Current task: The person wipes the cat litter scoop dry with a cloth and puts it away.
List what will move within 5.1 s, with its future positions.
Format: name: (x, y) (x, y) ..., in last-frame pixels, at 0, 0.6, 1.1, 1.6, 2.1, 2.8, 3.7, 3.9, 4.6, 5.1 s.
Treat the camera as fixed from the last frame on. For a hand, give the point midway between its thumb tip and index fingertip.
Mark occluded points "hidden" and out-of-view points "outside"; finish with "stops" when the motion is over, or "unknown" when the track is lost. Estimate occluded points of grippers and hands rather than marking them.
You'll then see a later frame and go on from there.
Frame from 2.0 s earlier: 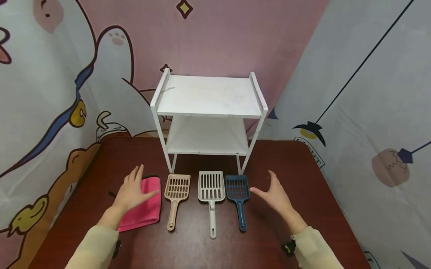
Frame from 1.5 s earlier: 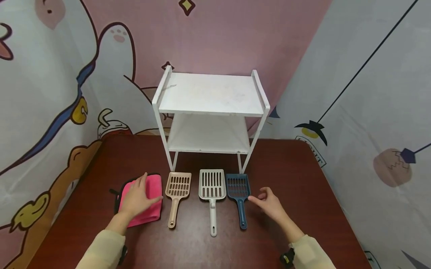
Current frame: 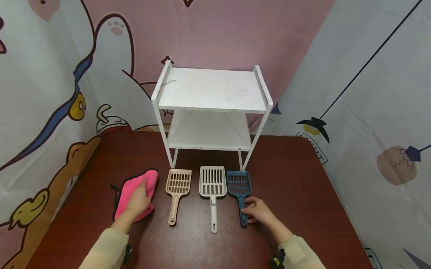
pink cloth with black trim: (137, 196) (134, 195) (135, 188) (149, 181) (168, 175) (200, 180) (202, 194) (203, 191) (193, 183) (209, 191)
blue litter scoop: (240, 193) (241, 193) (243, 191) (237, 191) (229, 190) (224, 188) (221, 194) (221, 190) (222, 189) (222, 186)
left hand: (149, 189) (144, 189) (135, 180) (145, 172) (164, 165) (206, 171) (215, 184) (216, 181) (200, 168) (219, 187)
right hand: (248, 207) (245, 205) (256, 199) (254, 199) (248, 196) (241, 192) stops

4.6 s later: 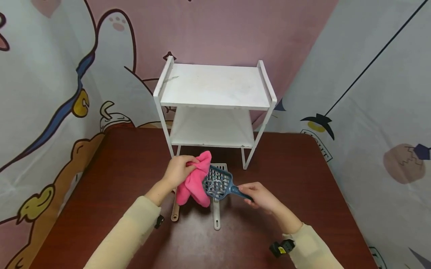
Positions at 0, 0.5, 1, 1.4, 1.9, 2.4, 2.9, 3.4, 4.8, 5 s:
pink cloth with black trim: (195, 181) (211, 188) (206, 187) (192, 182) (187, 173) (206, 179) (199, 173) (185, 174) (193, 177) (198, 178)
blue litter scoop: (224, 187) (224, 184) (223, 183) (226, 182) (222, 184) (220, 186) (221, 185) (227, 176) (230, 173) (226, 176)
left hand: (202, 165) (221, 184) (214, 181) (202, 169) (197, 163) (217, 173) (208, 165) (192, 163) (199, 167) (204, 167)

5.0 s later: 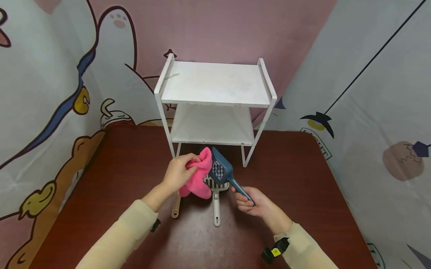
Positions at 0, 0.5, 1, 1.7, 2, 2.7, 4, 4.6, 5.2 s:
pink cloth with black trim: (198, 175) (204, 181) (192, 170) (186, 170) (183, 170) (180, 170) stops
blue litter scoop: (226, 173) (224, 178) (226, 177) (229, 166) (231, 161) (237, 148) (239, 100) (241, 94) (246, 89)
left hand: (204, 164) (211, 166) (197, 157) (190, 156) (187, 156) (182, 156) stops
right hand: (240, 191) (237, 195) (243, 194) (254, 180) (258, 174) (266, 161) (266, 113) (264, 106) (266, 103)

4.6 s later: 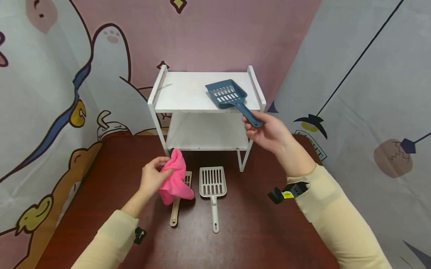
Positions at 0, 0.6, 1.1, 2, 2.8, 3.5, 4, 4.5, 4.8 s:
pink cloth with black trim: (174, 179) (176, 179) (175, 180) (174, 181) (174, 180) (168, 177) stops
blue litter scoop: (233, 100) (237, 95) (239, 94) (240, 89) (239, 84) stops
left hand: (176, 165) (177, 165) (177, 166) (176, 167) (175, 166) (168, 162) (165, 164) stops
right hand: (254, 111) (255, 108) (253, 115) (251, 108) (256, 106) (237, 168) (224, 198) (220, 202) (219, 201)

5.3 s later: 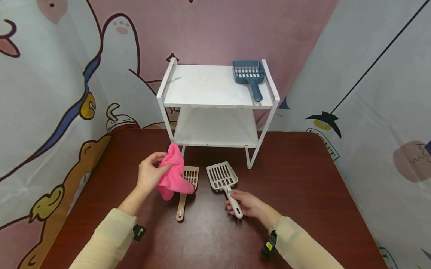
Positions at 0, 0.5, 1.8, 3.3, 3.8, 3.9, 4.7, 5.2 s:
pink cloth with black trim: (173, 174) (175, 173) (201, 192) (196, 183) (184, 179) (180, 176) (181, 170) (174, 164)
white litter scoop: (226, 186) (226, 186) (218, 182) (215, 186) (213, 188) (213, 188) (217, 180) (226, 181)
left hand: (174, 159) (176, 159) (215, 183) (212, 171) (194, 162) (188, 159) (201, 175) (186, 161)
right hand: (234, 193) (239, 192) (231, 187) (229, 189) (229, 192) (229, 192) (231, 185) (244, 190)

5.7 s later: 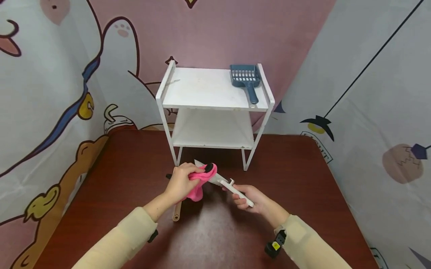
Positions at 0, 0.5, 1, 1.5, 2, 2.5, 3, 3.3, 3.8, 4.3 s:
pink cloth with black trim: (198, 180) (183, 174) (181, 175) (186, 175) (203, 180) (179, 167) (198, 182) (196, 180) (173, 168) (168, 170)
left hand: (207, 175) (189, 164) (187, 163) (195, 165) (214, 179) (188, 161) (208, 182) (205, 178) (180, 163) (174, 163)

